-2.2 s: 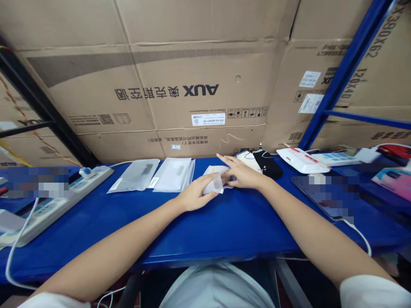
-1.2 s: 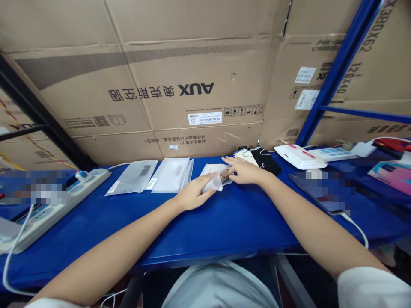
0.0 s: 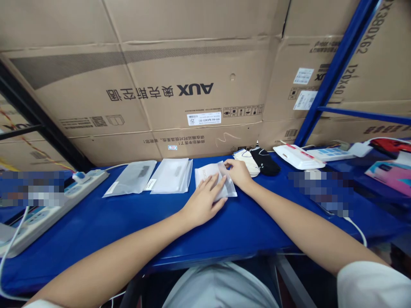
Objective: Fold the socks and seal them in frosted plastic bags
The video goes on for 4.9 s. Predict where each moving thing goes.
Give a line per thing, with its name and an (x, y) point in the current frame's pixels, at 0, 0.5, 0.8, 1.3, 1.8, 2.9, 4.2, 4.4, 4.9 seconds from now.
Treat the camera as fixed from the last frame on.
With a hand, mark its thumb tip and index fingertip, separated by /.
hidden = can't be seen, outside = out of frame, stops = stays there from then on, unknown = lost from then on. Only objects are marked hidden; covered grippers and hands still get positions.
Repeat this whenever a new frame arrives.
frosted plastic bag: (215, 181) (214, 181) (208, 176) (209, 171) (207, 173) (227, 215) (213, 170) (215, 176) (185, 165)
pale pink socks: (215, 179) (214, 180) (210, 175) (208, 176) (206, 178) (224, 219) (214, 180) (213, 176) (184, 167)
left hand: (226, 200)/(226, 178) (223, 204)/(229, 182) (213, 196)/(225, 175) (190, 169)/(192, 158) (198, 163)/(195, 167) (214, 178)/(215, 185) (209, 180)/(212, 178) (210, 182)/(212, 171) (186, 157)/(184, 159)
right hand: (222, 168)/(220, 168) (217, 187)/(211, 174) (222, 173)/(219, 173) (222, 160)/(218, 160) (216, 165)/(218, 165) (211, 172)/(214, 178) (220, 156)/(211, 170) (218, 162)/(214, 162) (211, 169)/(214, 179)

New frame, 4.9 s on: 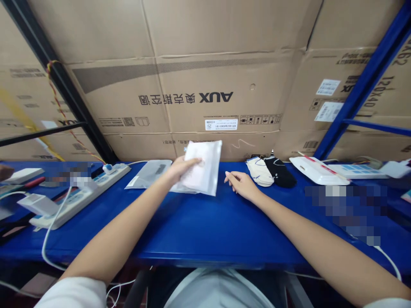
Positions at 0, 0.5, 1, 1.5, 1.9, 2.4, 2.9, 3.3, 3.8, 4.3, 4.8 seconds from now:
frosted plastic bag: (202, 167) (150, 169) (151, 169) (146, 169) stops
pale pink socks: (200, 169) (149, 170) stops
white socks with blue trim: (260, 171) (260, 171) (260, 171) (253, 166) (250, 171) (222, 187) stops
frosted plastic bag: (181, 186) (181, 186) (181, 186) (181, 186) (184, 177) (188, 181) stops
left hand: (201, 159)/(199, 161) (149, 160)/(139, 162) (165, 165)/(157, 156) (188, 165)/(185, 168) (201, 181)/(201, 174) (207, 183)/(206, 184) stops
right hand: (225, 173)/(226, 184) (221, 188)/(222, 193) (223, 190)/(221, 193) (245, 169)/(245, 166) (244, 173)/(249, 174) (222, 199)/(232, 191) (222, 195)/(230, 191) (224, 187)/(227, 191) (223, 189)/(226, 190) (224, 192)/(225, 189) (223, 199)/(226, 190)

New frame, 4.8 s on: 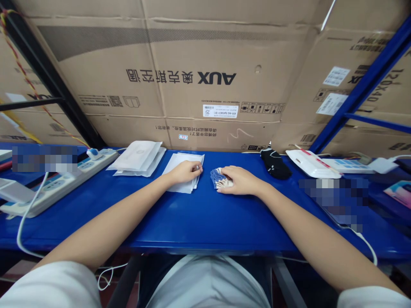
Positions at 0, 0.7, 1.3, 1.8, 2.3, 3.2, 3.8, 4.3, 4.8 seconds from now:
white socks with blue trim: (222, 179) (237, 191) (223, 194) (223, 182) (217, 181) (224, 187) (225, 186) (226, 184) (218, 176)
frosted plastic bag: (184, 171) (174, 169) (174, 169) (178, 170) (192, 184) (217, 155) (219, 155) (224, 158) (216, 154)
left hand: (202, 171)/(202, 173) (220, 181)/(210, 182) (217, 168)/(221, 160) (192, 164)/(185, 169) (207, 173)/(204, 179) (218, 168)/(214, 162) (216, 160)/(219, 154) (220, 164)/(222, 159) (210, 155)/(216, 156)
right hand: (218, 189)/(221, 180) (222, 179)/(229, 178) (214, 169)/(214, 175) (223, 159)/(221, 168) (221, 164)/(213, 166) (222, 166)/(220, 167) (223, 160)/(221, 158) (224, 159)/(222, 157) (213, 177)/(210, 173)

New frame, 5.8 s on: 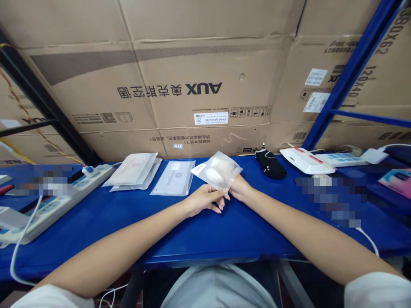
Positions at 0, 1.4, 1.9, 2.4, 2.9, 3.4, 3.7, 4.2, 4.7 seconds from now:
white socks with blue trim: (217, 173) (214, 186) (216, 190) (217, 191) (215, 188) (210, 192) (213, 199) (219, 189) (218, 187)
frosted plastic bag: (217, 171) (212, 182) (216, 187) (217, 188) (216, 184) (211, 189) (212, 197) (217, 188) (218, 186)
left hand: (229, 188)/(227, 197) (210, 166)/(211, 165) (213, 169)/(215, 167) (213, 169)/(217, 170) (208, 164)/(215, 165) (201, 162)/(196, 157) (225, 188)/(224, 177) (227, 195)/(230, 175) (227, 219)/(233, 181)
right hand: (215, 169)/(216, 174) (211, 179)/(212, 174) (213, 184)/(213, 179) (213, 177)/(211, 175) (215, 188)/(211, 179) (218, 177)/(215, 180) (206, 206)/(195, 192) (209, 201)/(198, 188) (212, 196)/(204, 180)

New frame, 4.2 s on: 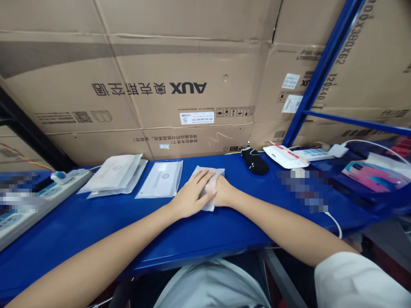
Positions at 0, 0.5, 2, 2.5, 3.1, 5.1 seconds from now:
white socks with blue trim: (207, 188) (204, 187) (212, 220) (184, 183) (128, 130) hidden
frosted plastic bag: (205, 187) (204, 186) (214, 219) (185, 181) (131, 128) hidden
left hand: (215, 193)/(217, 174) (216, 217)/(220, 179) (207, 180)/(205, 187) (171, 157)/(170, 165) (112, 138)/(117, 132) unknown
right hand: (198, 200)/(186, 189) (200, 196)/(192, 180) (201, 179)/(202, 181) (209, 173)/(220, 177) (209, 164)/(212, 174) (234, 161)/(239, 156)

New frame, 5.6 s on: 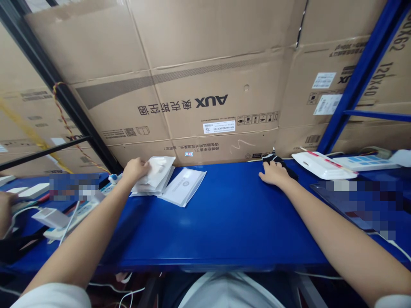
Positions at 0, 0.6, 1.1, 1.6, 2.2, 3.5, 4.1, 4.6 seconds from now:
white socks with blue trim: (156, 172) (164, 176) (170, 179) stops
frosted plastic bag: (156, 172) (164, 177) (172, 180) stops
frosted plastic bag: (183, 186) (183, 186) (197, 191) (209, 188) stops
black socks: (281, 167) (279, 167) (262, 174) (236, 184) (236, 187) (234, 184) stops
left hand: (151, 165)/(147, 166) (162, 166)/(157, 161) (208, 190)/(205, 194) (227, 183)/(223, 189) (230, 186)/(224, 188) (228, 187)/(225, 190) stops
right hand: (259, 172)/(264, 167) (259, 172)/(262, 167) (251, 172)/(251, 167) (235, 184)/(239, 184) (233, 181)/(237, 185) (231, 186)/(234, 180) (235, 181)/(230, 174) (234, 187)/(228, 174)

